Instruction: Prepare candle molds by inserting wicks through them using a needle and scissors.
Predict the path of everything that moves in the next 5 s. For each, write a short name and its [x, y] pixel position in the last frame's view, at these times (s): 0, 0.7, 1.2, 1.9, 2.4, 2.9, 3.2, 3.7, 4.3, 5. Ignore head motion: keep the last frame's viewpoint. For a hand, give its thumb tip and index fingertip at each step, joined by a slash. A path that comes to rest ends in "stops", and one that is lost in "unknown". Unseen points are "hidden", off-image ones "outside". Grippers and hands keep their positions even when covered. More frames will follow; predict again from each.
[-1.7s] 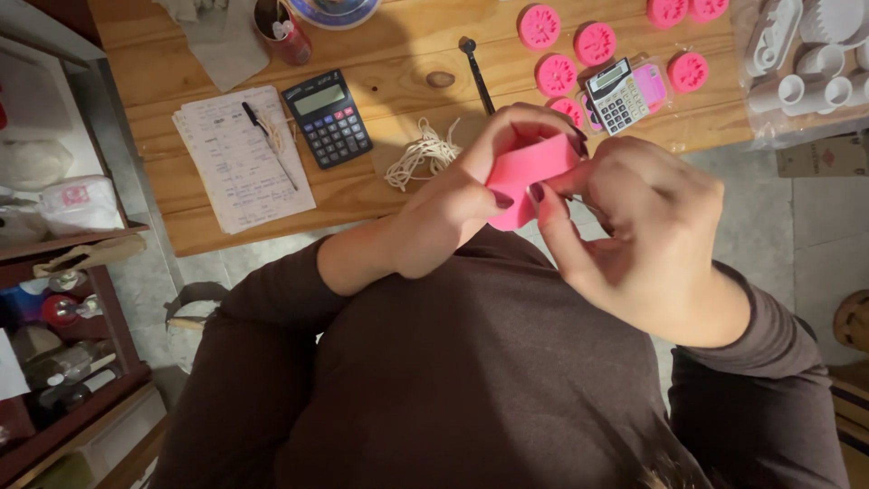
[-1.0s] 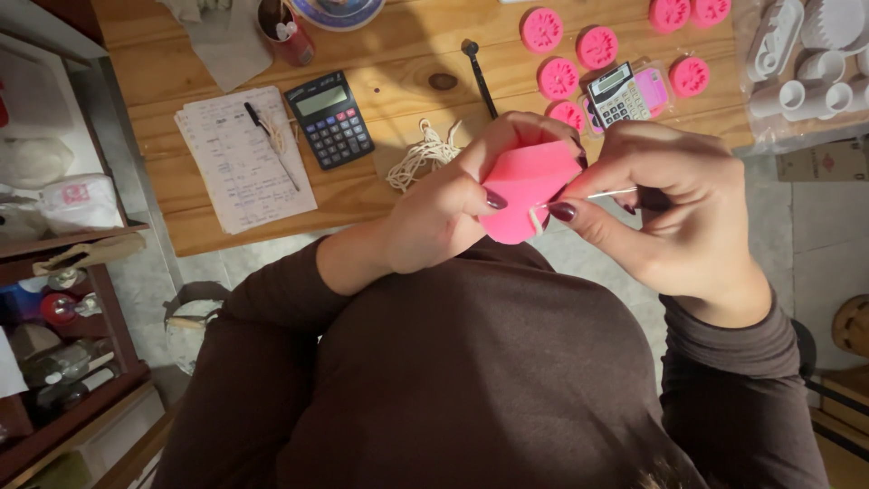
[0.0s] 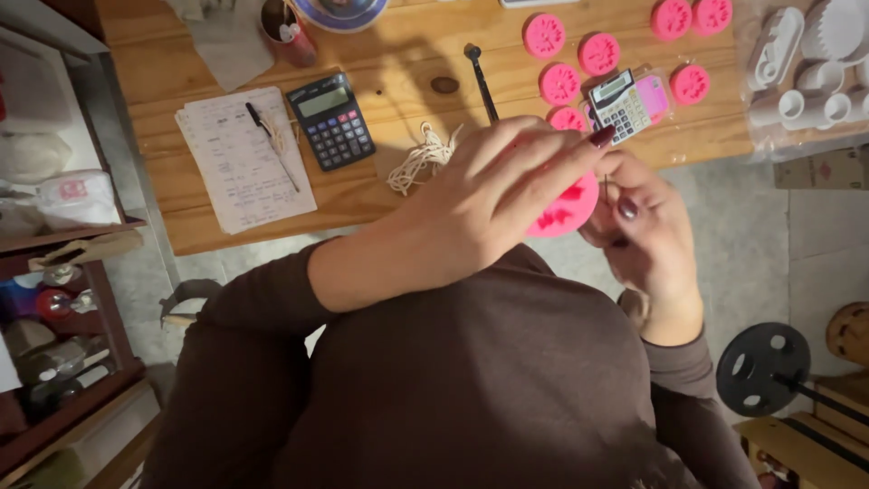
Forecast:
pink silicone flower mold: [561, 204] [567, 177] [564, 183] [557, 164] [555, 156] [481, 128] [411, 115] [409, 117] [428, 142] [420, 147]
thin metal needle: [606, 189] [625, 189] [623, 192] [620, 197] [621, 188] hidden hidden hidden hidden hidden
left hand: [544, 208]/[581, 147] [526, 206]/[552, 184] [523, 193]/[546, 181] [516, 160]/[528, 150] [520, 154]/[519, 144] [473, 132]/[480, 115] [387, 116]/[393, 104] [386, 118]/[396, 90] [458, 177]/[446, 96] [457, 188]/[432, 104]
right hand: [621, 201]/[590, 172] [595, 213]/[580, 207] [568, 229]/[567, 196] [577, 208]/[570, 215] [561, 210]/[566, 193] [574, 119]/[555, 114] [468, 98]/[467, 96] [456, 80]/[457, 74] [454, 157]/[455, 144] [461, 156]/[460, 148]

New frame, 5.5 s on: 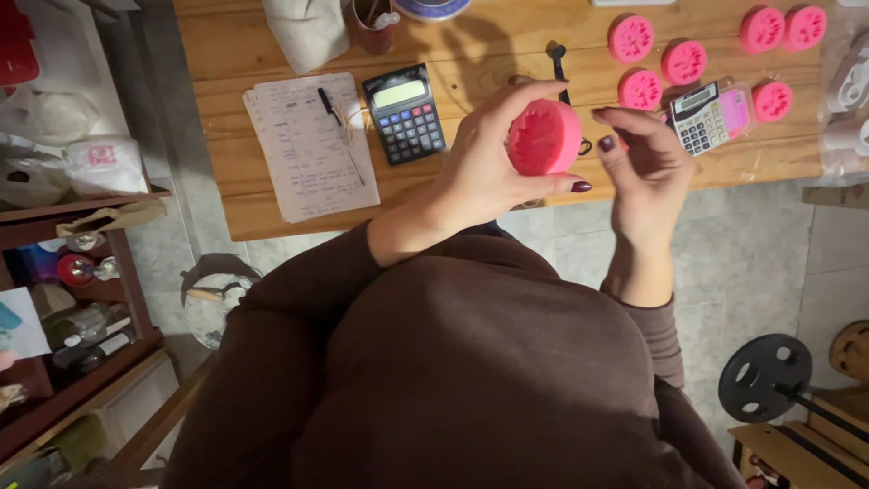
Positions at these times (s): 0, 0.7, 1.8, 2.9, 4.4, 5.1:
pink silicone flower mold: [545, 139] [521, 110] [459, 100] [458, 104] [684, 36] [700, 28]
pink silicone flower mold: [762, 29] [762, 29] [762, 29] [762, 29] [762, 29] [743, 38]
black wick trimmer scissors: [562, 84] [562, 84] [529, 168] [518, 168] [550, 109] [550, 109]
left hand: [580, 186]/[563, 84] [553, 155]/[540, 91] [482, 84]/[483, 84] [479, 89]/[479, 90] [686, 62]/[712, 6] [618, 84]/[611, 84]
right hand: [602, 136]/[610, 115] [593, 150]/[600, 126] [580, 209]/[535, 208] [557, 210]/[531, 211] [641, 184]/[658, 171] [730, 64]/[747, 57]

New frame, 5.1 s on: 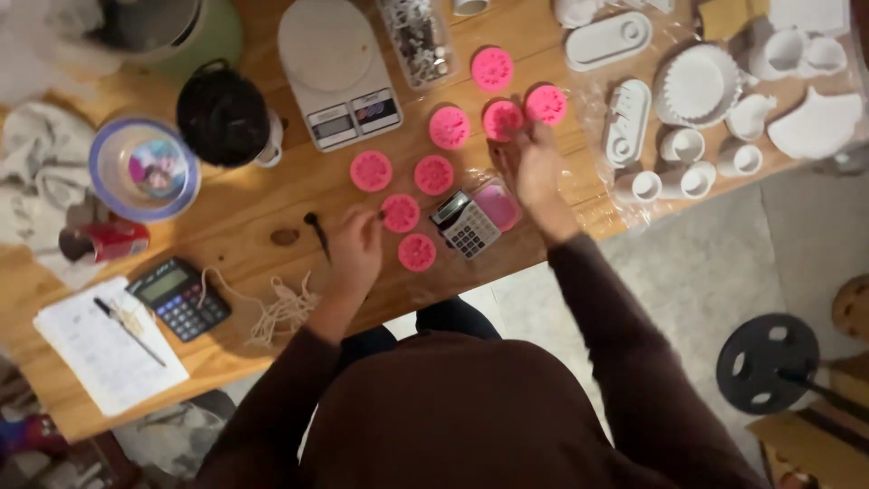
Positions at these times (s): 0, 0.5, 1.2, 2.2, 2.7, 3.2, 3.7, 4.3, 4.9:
pink silicone flower mold: [504, 121] [335, 291] [119, 394] [36, 445] outside outside outside outside outside
bundle of white wick string: [282, 311] [282, 311] [282, 311] [285, 339] [283, 350] outside outside outside outside
left hand: [379, 216]/[376, 215] [309, 317]/[302, 288] [158, 373]/[161, 361] [89, 381]/[120, 362] [25, 436]/[33, 390] [93, 479]/[115, 435] outside outside outside
right hand: [502, 148]/[514, 138] [391, 265]/[380, 255] [344, 210]/[350, 203] [252, 287]/[242, 269] [266, 265]/[264, 267] [260, 440]/[262, 435] [272, 474]/[275, 464] outside outside

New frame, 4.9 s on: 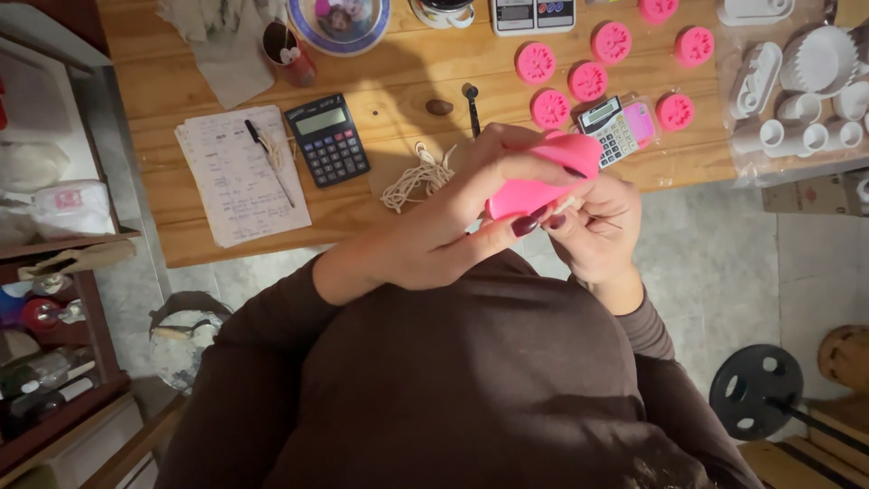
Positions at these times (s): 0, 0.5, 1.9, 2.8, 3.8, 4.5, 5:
thin metal needle: [607, 221] [617, 225] hidden [568, 198] [554, 202] [547, 191] [553, 193]
left hand: [517, 215]/[553, 171] [512, 216]/[541, 161] [528, 220]/[552, 188] [523, 206]/[553, 181] [519, 210]/[557, 190] [515, 205]/[548, 185] [522, 196]/[554, 183]
right hand: [557, 218]/[556, 206] [560, 221]/[560, 215] [534, 203]/[547, 199] [588, 201]/[578, 198] [567, 194]/[580, 196] [566, 187]/[575, 186] [557, 196]/[565, 192]

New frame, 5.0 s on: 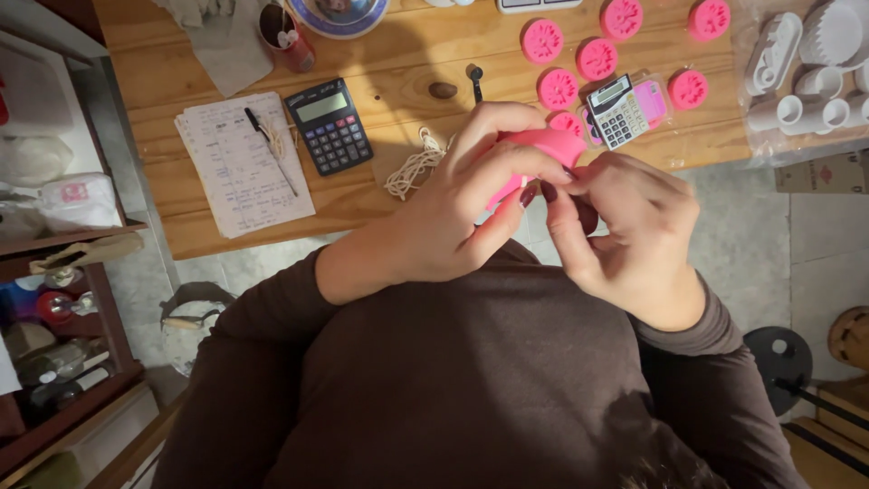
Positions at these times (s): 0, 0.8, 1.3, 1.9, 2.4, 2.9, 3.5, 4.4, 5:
pink silicone flower mold: [535, 160] [528, 162] [527, 162] [527, 165] [529, 157] [514, 167] [499, 170] [503, 147] [504, 146]
thin metal needle: [553, 188] [563, 192] [564, 196] [566, 195] [586, 170] [607, 145] hidden hidden hidden
left hand: [521, 191]/[554, 178] [512, 196]/[536, 166] [511, 197]/[539, 169] [513, 201]/[540, 170] [513, 191]/[545, 174] [490, 191]/[516, 106] [473, 177]/[481, 160] [479, 173]/[480, 132] [476, 164]/[477, 123]
right hand: [557, 190]/[565, 186] [557, 189]/[563, 187] [558, 191]/[561, 188] [558, 190]/[564, 189] [550, 187]/[566, 191] [586, 172]/[591, 128] [524, 190]/[534, 187] [523, 159]/[526, 145] [521, 159]/[532, 157]

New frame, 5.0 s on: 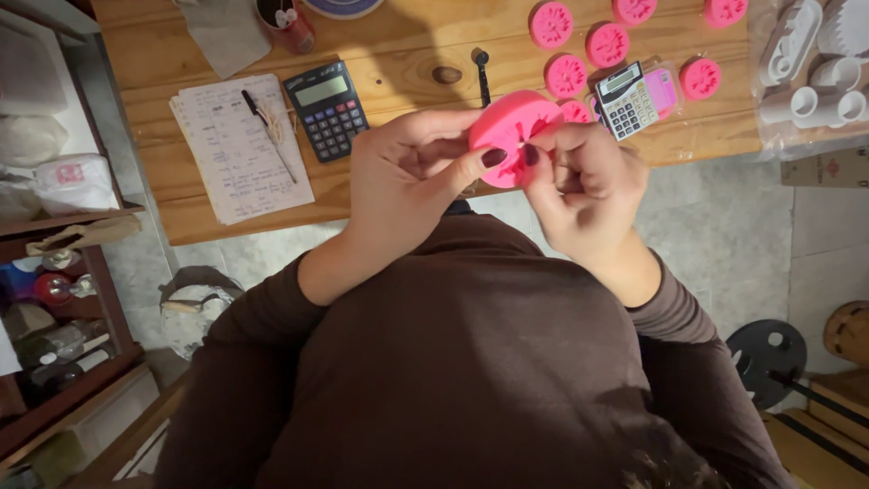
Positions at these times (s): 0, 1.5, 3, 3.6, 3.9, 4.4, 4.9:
pink silicone flower mold: [516, 139] [453, 108] [350, 122] [351, 121] [359, 120] stops
black wick trimmer scissors: [483, 82] [483, 82] [483, 82] [517, 84] [409, 172] [407, 157] [406, 157]
bundle of white wick string: hidden [458, 175] [437, 140] stops
left hand: [487, 157]/[489, 114] [482, 142]/[461, 61] [351, 125]/[358, 105] [347, 116]/[360, 111] [357, 114]/[371, 109] [362, 120]/[374, 116] [361, 119]/[376, 118]
right hand: [532, 152]/[544, 151] [487, 132]/[489, 122] [504, 151]/[509, 136] [561, 152]/[556, 154] [479, 220]/[462, 230] [477, 203]/[463, 212] [474, 200]/[457, 202]

